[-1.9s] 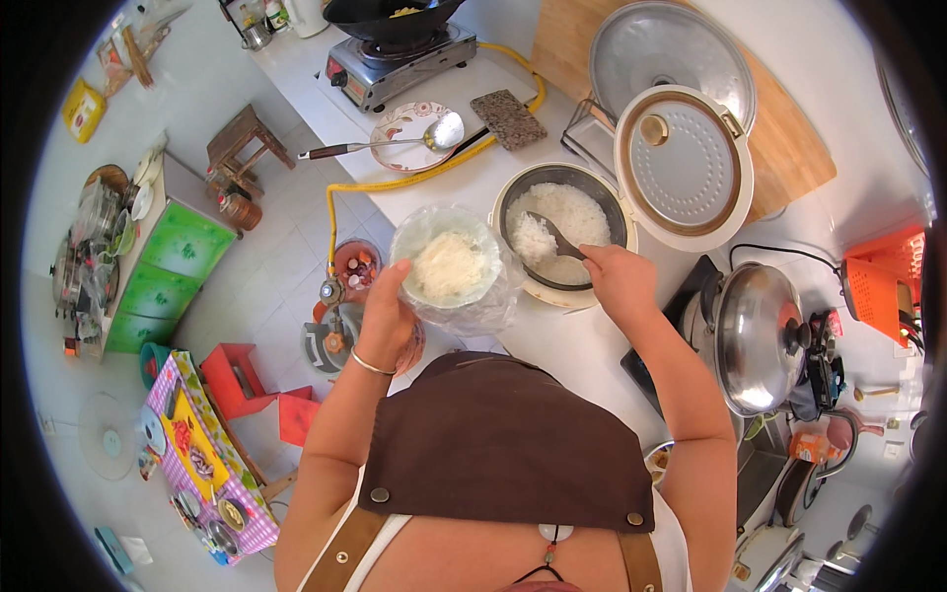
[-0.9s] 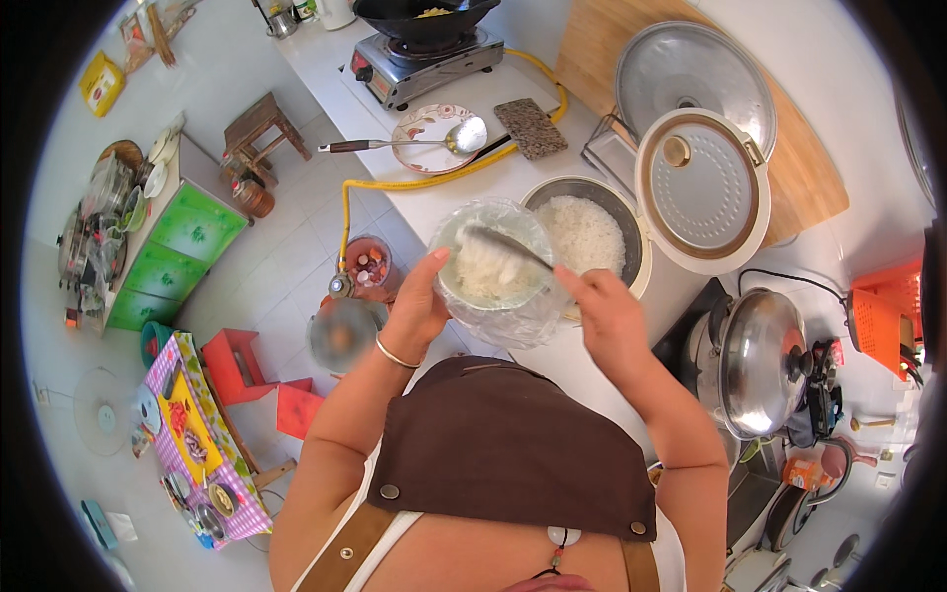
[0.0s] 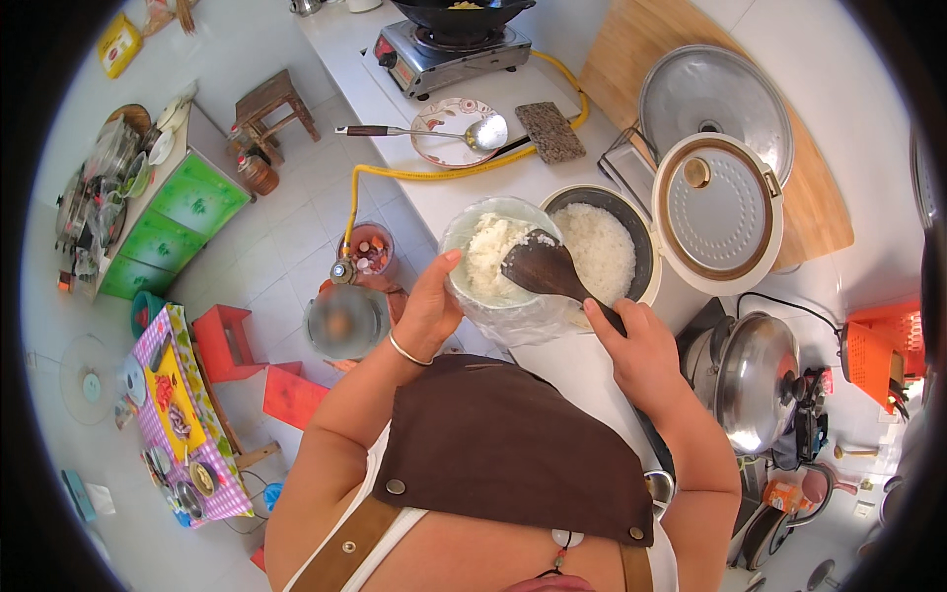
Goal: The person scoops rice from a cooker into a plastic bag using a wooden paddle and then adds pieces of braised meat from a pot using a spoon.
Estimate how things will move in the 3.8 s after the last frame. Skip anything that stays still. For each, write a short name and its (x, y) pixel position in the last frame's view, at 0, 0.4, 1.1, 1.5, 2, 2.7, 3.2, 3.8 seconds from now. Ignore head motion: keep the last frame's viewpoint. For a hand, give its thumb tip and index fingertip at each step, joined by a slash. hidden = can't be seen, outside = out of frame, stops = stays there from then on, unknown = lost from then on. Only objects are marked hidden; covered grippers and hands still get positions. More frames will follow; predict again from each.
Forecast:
bowl lined with a clear plastic bag: (500, 259) (479, 246) (506, 264) (455, 263) (465, 276) (487, 273) (482, 285) (461, 268)
dark wooden rice paddle: (559, 277) (585, 254) (543, 236) (603, 245) (577, 259) (551, 245) (552, 284) (609, 250)
left hand: (454, 250)/(476, 240) (435, 252)/(457, 237) (465, 275)/(475, 246) (421, 277)/(434, 253) (427, 285)/(438, 263) (440, 268)/(458, 256) (433, 275)/(457, 265) (414, 272)/(440, 255)
right hand: (621, 340)/(590, 305) (650, 325)/(627, 288) (607, 308)/(589, 272) (639, 277)/(632, 261) (608, 285)/(598, 269) (609, 300)/(595, 268) (627, 325)/(588, 300) (665, 312)/(654, 281)

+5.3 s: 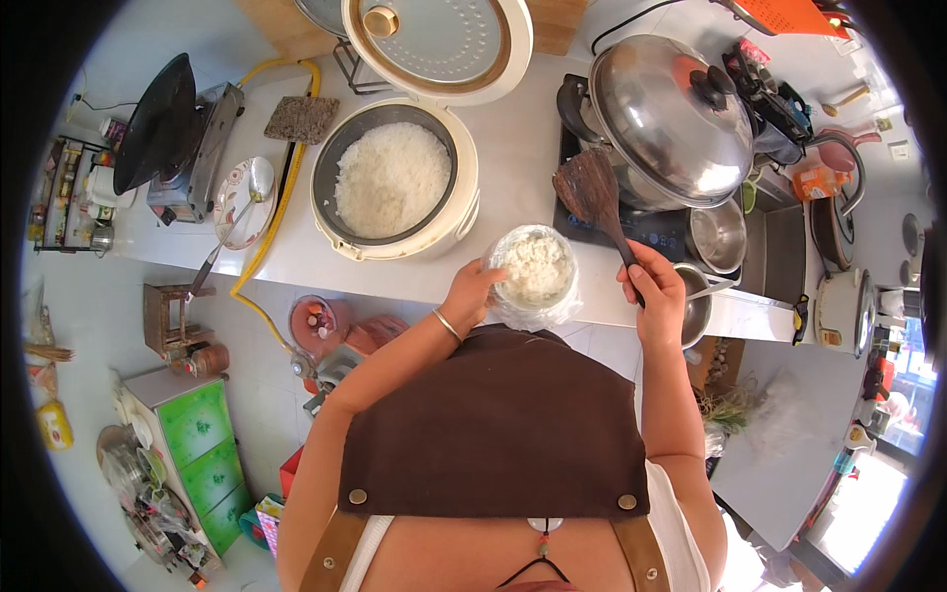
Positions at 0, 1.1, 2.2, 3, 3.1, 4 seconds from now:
dark wooden rice paddle: (604, 212) (610, 236) (598, 251) (691, 297) (684, 295) (683, 297)
white hinged rice cooker lid: (438, 33) (401, 100) (386, 169) (399, 170) stops
left hand: (502, 271)/(505, 262) (359, 141)/(372, 66) (379, 231)/(346, 184) (392, 222)/(364, 183) (427, 252)/(407, 217) (491, 293)/(495, 276)
right hand: (633, 269)/(627, 243) (630, 293)/(627, 268) (613, 306)/(616, 289) (688, 334)/(697, 328) (683, 331)/(692, 324) (689, 387)/(697, 375)

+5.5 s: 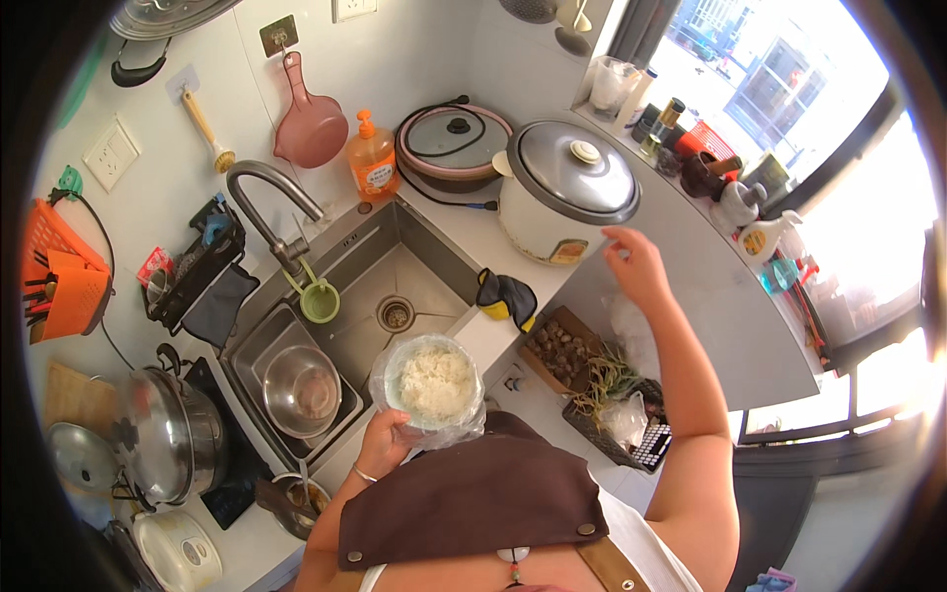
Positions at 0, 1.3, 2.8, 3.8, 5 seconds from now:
bowl lined with a clear plastic bag: (431, 385) (404, 370) (352, 566) (332, 515) (504, 257)
metal pot lid with cream knob: (576, 169) (503, 104) (489, 125) stops
long metal serving spoon: hidden hidden (308, 483) (309, 415) (608, 145)
left hand: (401, 416)/(415, 395) (407, 427)/(400, 410) (388, 583)/(370, 566) (352, 550)/(349, 543) (458, 297)/(463, 282)
right hand: (607, 251)/(606, 231) (505, 90)/(502, 85) (314, 457)/(307, 451) (339, 372)/(332, 380) (647, 162)/(647, 165)

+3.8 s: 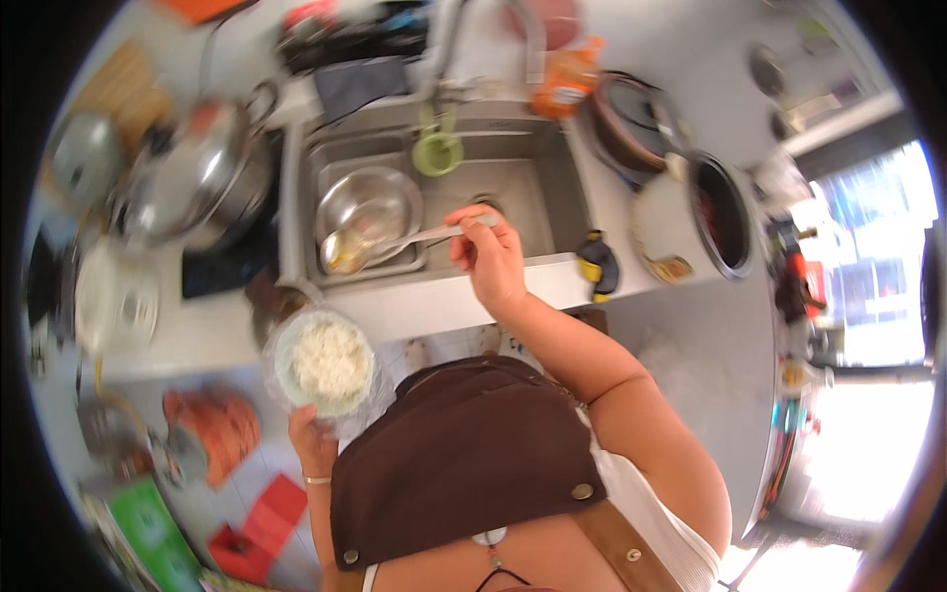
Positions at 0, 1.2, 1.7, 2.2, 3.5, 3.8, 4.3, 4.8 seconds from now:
bowl lined with a clear plastic bag: (324, 363) (616, 241) (619, 227) (615, 226) (621, 238) (628, 238) (640, 237) (645, 238)
long metal serving spoon: (397, 243) (753, 218) (728, 221) hidden (713, 225) (712, 231) (724, 218) (711, 215)
left hand: (309, 411)/(309, 401) (600, 238)/(598, 230) (603, 216)/(599, 212) (600, 217)/(594, 212) (605, 225)/(601, 224) (613, 225)/(607, 222) (625, 225)/(617, 219) (635, 225)/(622, 219)
right hand: (467, 222)/(454, 224) (769, 252)/(767, 254) (732, 254)/(739, 241) (721, 250)/(725, 242) (736, 240)/(728, 232) (736, 247)/(727, 245) (758, 246)/(746, 240) (741, 270)/(738, 238)

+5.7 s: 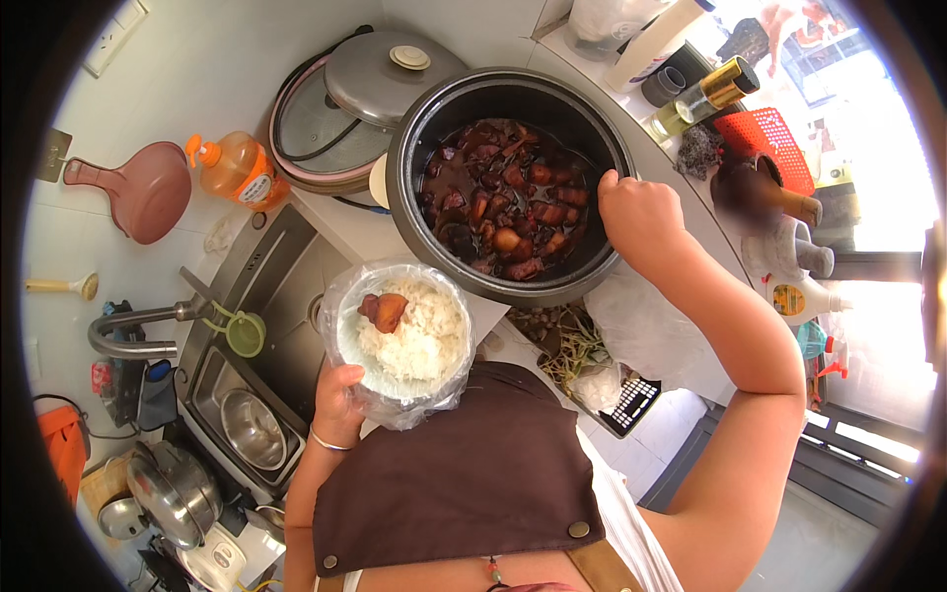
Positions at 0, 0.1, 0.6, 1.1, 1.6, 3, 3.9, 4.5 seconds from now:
bowl lined with a clear plastic bag: (404, 337) (404, 336) (405, 336) (403, 335) (398, 332) (390, 328) (392, 326) (393, 321)
long metal serving spoon: hidden hidden hidden hidden (566, 159) (541, 157) (530, 163) (542, 170)
chunk of braised meat: (385, 311) (385, 311) (386, 310) (384, 309) (379, 305) (368, 300) (370, 297) (372, 292)
right hand: (622, 208)/(624, 198) (622, 206)/(623, 197) (597, 186)/(600, 172) (582, 158)/(574, 152) (588, 159)/(575, 157) (576, 162)/(561, 161) (562, 169)/(548, 168) (580, 182)/(564, 177)

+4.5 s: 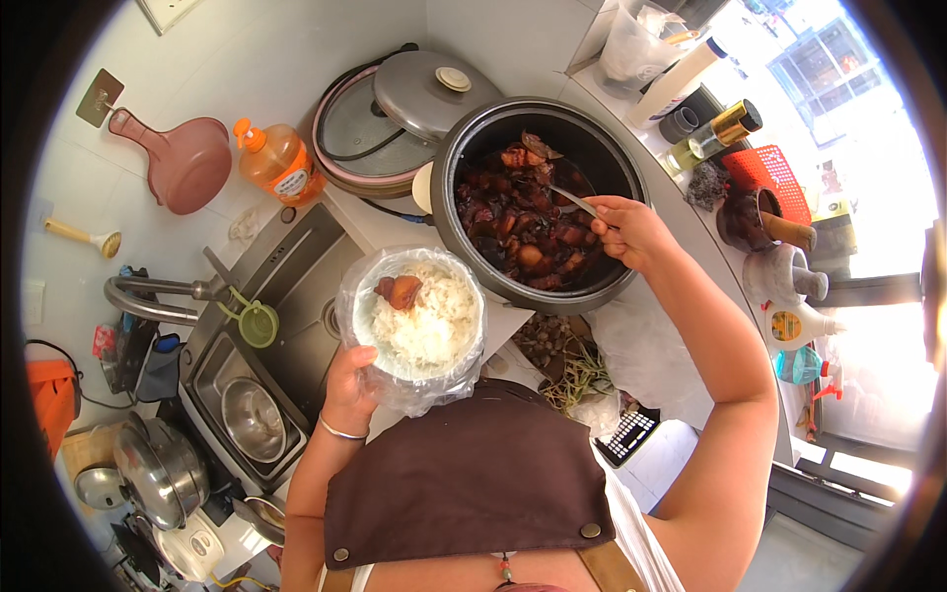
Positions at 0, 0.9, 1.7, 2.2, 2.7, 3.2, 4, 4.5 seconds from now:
bowl lined with a clear plastic bag: (417, 320) (419, 319) (425, 315) (420, 315) (422, 311) (423, 306) (425, 315) (460, 338)
long metal serving spoon: (565, 194) (580, 205) (499, 298) (471, 290) (470, 276) (538, 232) (582, 216) (582, 239)
chunk of braised meat: (400, 290) (401, 289) (401, 281) (396, 279) (397, 275) (401, 268) (406, 275) (445, 298)
left hand: (369, 352)/(386, 312) (373, 351)/(389, 310) (375, 344)/(392, 304) (373, 346)/(387, 304) (377, 346)/(389, 301) (374, 343)/(387, 297) (377, 352)/(391, 304) (411, 374)/(421, 320)
right hand: (599, 207)/(584, 202) (629, 224)/(610, 217) (569, 302)/(542, 299) (579, 336)/(532, 299) (592, 347)/(544, 300) (614, 275)/(591, 261) (644, 274)/(627, 243) (616, 290)/(609, 259)

